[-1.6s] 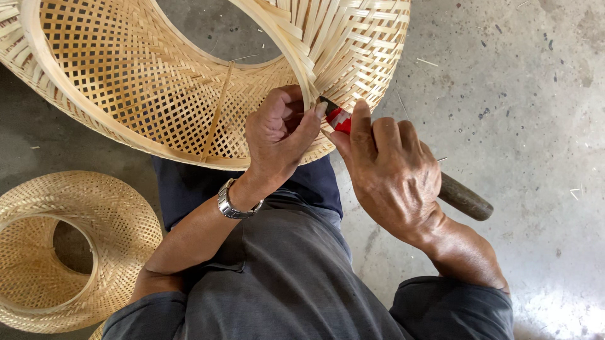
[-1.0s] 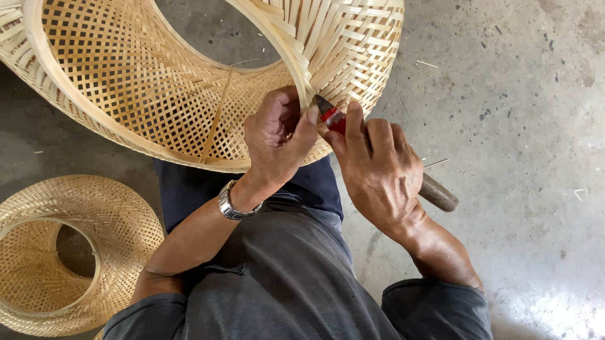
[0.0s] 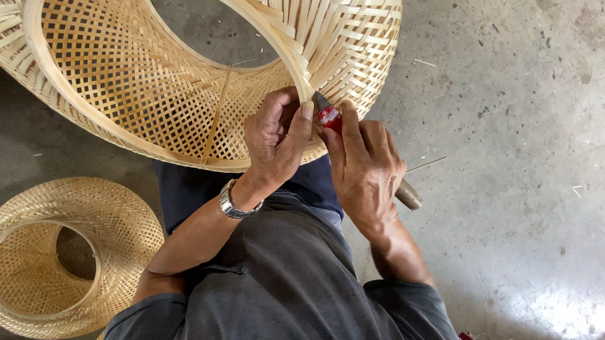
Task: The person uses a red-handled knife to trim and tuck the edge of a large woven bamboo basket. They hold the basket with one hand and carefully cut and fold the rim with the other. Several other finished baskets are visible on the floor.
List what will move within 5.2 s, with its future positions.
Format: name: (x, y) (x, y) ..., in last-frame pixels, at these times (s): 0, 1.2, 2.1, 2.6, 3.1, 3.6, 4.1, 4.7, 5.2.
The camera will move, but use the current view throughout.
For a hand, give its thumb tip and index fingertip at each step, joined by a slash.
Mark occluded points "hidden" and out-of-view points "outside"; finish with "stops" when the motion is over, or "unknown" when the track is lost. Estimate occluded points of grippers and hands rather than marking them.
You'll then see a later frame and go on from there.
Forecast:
large woven bamboo basket: (199, 63) (197, 65) (198, 65) (190, 67) (190, 67) (198, 70) (201, 72) (216, 63) (221, 59)
red-handled knife: (364, 149) (372, 141) (422, 142) (377, 131) (380, 124) (381, 121) (377, 129) (402, 122) (393, 126)
left hand: (307, 104)/(308, 94) (307, 108)/(309, 90) (307, 112)/(301, 89) (311, 111)/(306, 96) (313, 120)/(308, 104) (311, 123)/(309, 96) (313, 125)/(311, 102) (311, 114)/(312, 87) (327, 91)/(320, 82)
right hand: (324, 131)/(347, 103) (338, 123)/(347, 114) (350, 141)/(377, 116) (338, 132)/(322, 101) (328, 130)/(328, 97) (333, 126)/(327, 106) (327, 136)/(322, 111) (393, 102)/(401, 75) (377, 111)/(386, 77)

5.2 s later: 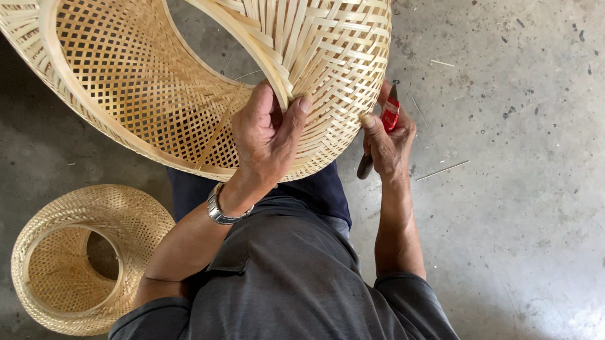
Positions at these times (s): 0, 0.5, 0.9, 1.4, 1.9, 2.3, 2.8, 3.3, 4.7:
large woven bamboo basket: (203, 68) (205, 62) (241, 65) (141, 33) (166, 45) (164, 48) (167, 48) (162, 48) (166, 44)
red-handled knife: (383, 130) (384, 137) (390, 152) (375, 148) (354, 143) (325, 125) (323, 130) (349, 114) (350, 132)
left hand: (304, 97)/(298, 88) (313, 114)/(308, 103) (218, 4)/outside (281, 65)/(276, 32) (308, 104)/(308, 77) (306, 109)/(308, 108) (311, 109)/(312, 93) (311, 108)/(309, 89) (309, 107)/(307, 86)
right hand: (364, 115)/(376, 80) (368, 122)/(377, 87) (372, 135)/(384, 109) (353, 125)/(361, 109) (320, 114)/(341, 86) (273, 118)/(305, 52) (295, 98)/(306, 65) (306, 78)/(357, 27) (318, 86)/(343, 63)

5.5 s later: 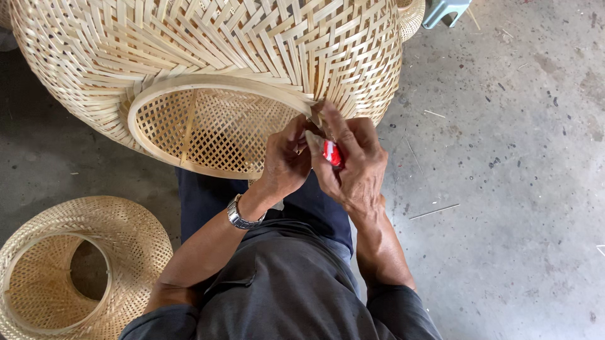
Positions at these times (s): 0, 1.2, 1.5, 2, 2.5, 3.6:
large woven bamboo basket: (208, 71) (211, 69) (210, 67) (212, 70) (224, 69) (246, 67)
red-handled knife: (342, 165) (343, 163) (347, 153) (350, 137) (353, 133) (385, 119)
left hand: (323, 141)/(320, 122) (326, 146)/(324, 120) (327, 138)/(325, 125) (326, 139)/(325, 112) (326, 139)/(326, 115) (267, 84)/(272, 66)
right hand: (315, 139)/(332, 102) (313, 148)/(326, 103) (320, 133)/(328, 101) (327, 110)/(336, 106) (333, 112)/(340, 106) (367, 99)/(382, 95)

